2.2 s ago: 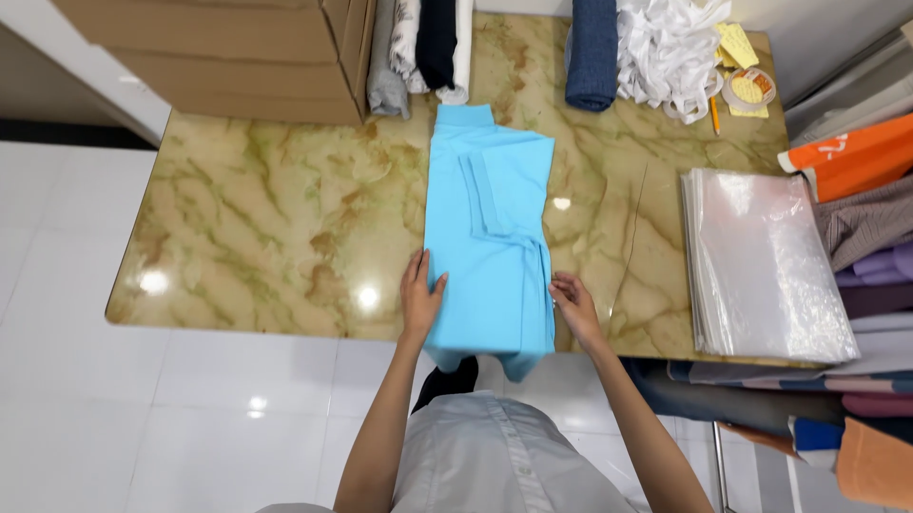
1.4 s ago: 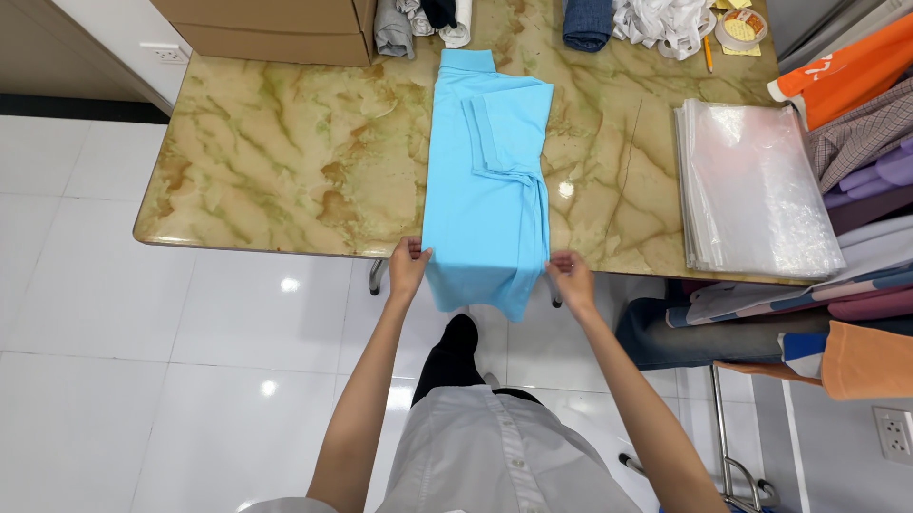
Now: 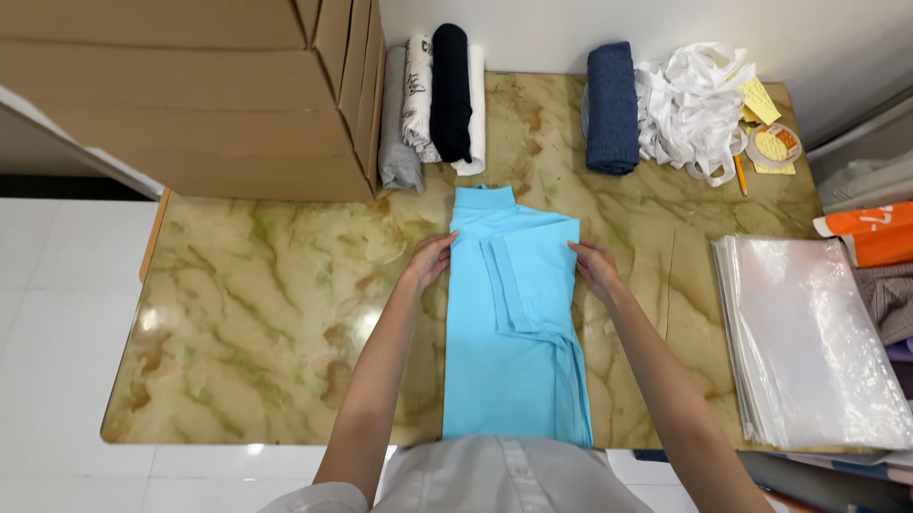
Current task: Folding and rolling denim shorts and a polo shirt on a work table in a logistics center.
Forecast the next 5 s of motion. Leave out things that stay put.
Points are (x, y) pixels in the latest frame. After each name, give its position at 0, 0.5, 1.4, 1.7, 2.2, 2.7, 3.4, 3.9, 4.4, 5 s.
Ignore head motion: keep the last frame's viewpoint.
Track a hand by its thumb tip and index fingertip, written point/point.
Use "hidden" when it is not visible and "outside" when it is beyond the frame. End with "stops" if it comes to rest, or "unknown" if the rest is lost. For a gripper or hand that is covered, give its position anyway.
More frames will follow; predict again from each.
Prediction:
light blue polo shirt: (515, 316) (510, 312) (503, 327) (503, 325) (505, 325) (507, 322) (510, 332) (508, 338) (503, 339) (516, 344)
left hand: (462, 230)/(456, 233) (476, 230)/(467, 212) (457, 248)/(449, 252) (454, 256)/(448, 256) (459, 271)/(462, 220) (457, 270)/(475, 227) (468, 268)/(467, 277) (478, 269)/(476, 277) (507, 310)/(497, 262) (517, 312)/(512, 275)
right hand: (563, 240)/(572, 237) (557, 234)/(564, 220) (564, 238)/(565, 247) (556, 257)/(563, 257) (561, 261)/(569, 255) (560, 260)/(555, 236) (554, 293)/(550, 274) (519, 297)/(512, 262) (527, 280)/(527, 281) (523, 325)/(514, 277)

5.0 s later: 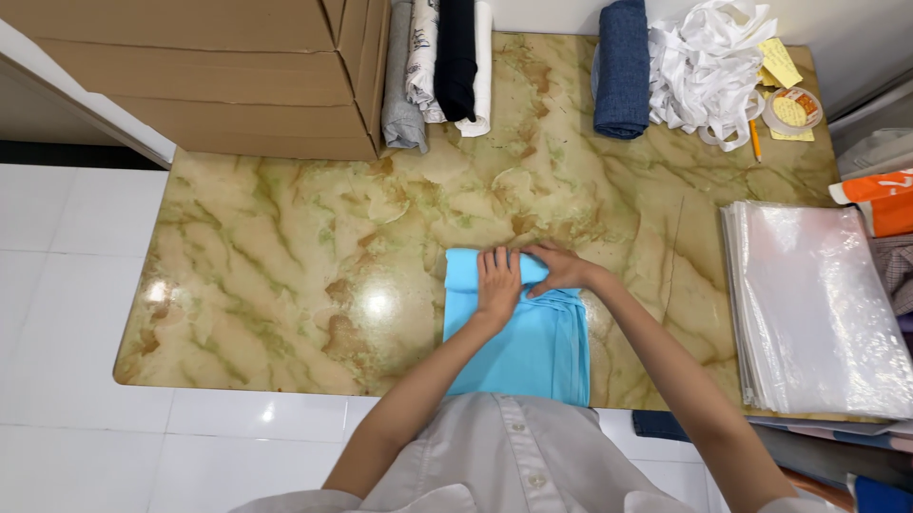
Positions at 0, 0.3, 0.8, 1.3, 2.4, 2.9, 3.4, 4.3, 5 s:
light blue polo shirt: (518, 319) (513, 321) (512, 325) (516, 307) (519, 305) (519, 307) (522, 308) (513, 301) (509, 287)
left hand: (520, 289)/(515, 250) (494, 292)/(499, 251) (482, 296)/(495, 265) (495, 234)/(497, 236) (498, 265)/(507, 235) (498, 275)/(505, 237) (493, 275)/(505, 240) (485, 224)/(493, 219) (475, 256)/(464, 213)
right hand: (525, 300)/(518, 252) (532, 269)/(524, 254) (522, 301)/(518, 270) (529, 274)/(529, 235) (535, 268)/(530, 238) (547, 266)/(537, 242) (550, 256)/(543, 241) (549, 258)/(546, 225) (534, 248)/(525, 219)

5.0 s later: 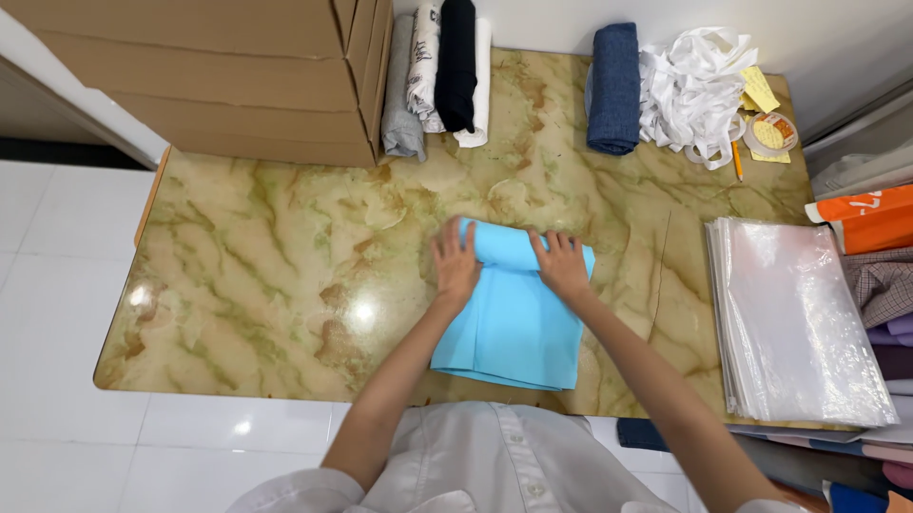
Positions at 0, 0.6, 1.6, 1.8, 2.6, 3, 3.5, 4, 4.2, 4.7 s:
light blue polo shirt: (514, 296) (514, 290) (513, 317) (515, 313) (515, 289) (514, 294) (496, 252) (494, 212) (472, 140) (417, 19)
left hand: (479, 265)/(471, 222) (472, 261)/(455, 238) (504, 305)/(494, 263) (489, 308)/(496, 266) (481, 278)/(491, 271) (494, 318)/(497, 281) (521, 260)/(500, 260) (495, 210)/(493, 219) (484, 160)/(452, 162) (429, 20)/(406, 54)
right hand: (538, 259)/(530, 230) (519, 254)/(516, 223) (526, 300)/(522, 288) (527, 295)/(525, 268) (517, 314)/(515, 271) (535, 317)/(538, 280) (497, 296)/(522, 245) (481, 226)/(510, 208) (463, 146)/(487, 138) (408, 14)/(431, 32)

